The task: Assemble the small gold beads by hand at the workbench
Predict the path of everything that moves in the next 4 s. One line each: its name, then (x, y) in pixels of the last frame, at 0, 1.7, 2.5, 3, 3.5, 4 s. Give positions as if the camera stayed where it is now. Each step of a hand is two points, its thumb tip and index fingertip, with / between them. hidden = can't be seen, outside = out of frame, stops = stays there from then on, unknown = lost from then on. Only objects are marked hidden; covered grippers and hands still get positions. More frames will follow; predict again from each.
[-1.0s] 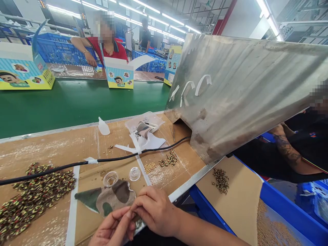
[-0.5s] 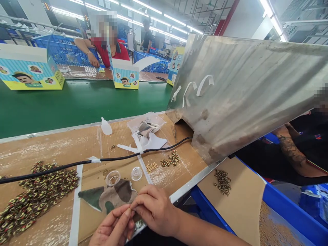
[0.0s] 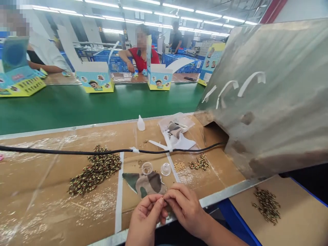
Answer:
thin wooden toothpick: (78, 205) (78, 205) (77, 208) (100, 191) (121, 176) (136, 163)
left hand: (165, 199)/(164, 199) (166, 200)/(166, 201) (69, 213)/(73, 209) unknown
right hand: (170, 199)/(165, 201) (172, 197)/(167, 200) (174, 194)/(171, 198) (174, 193)/(171, 198) (173, 192)/(170, 196) (172, 192)/(169, 196)

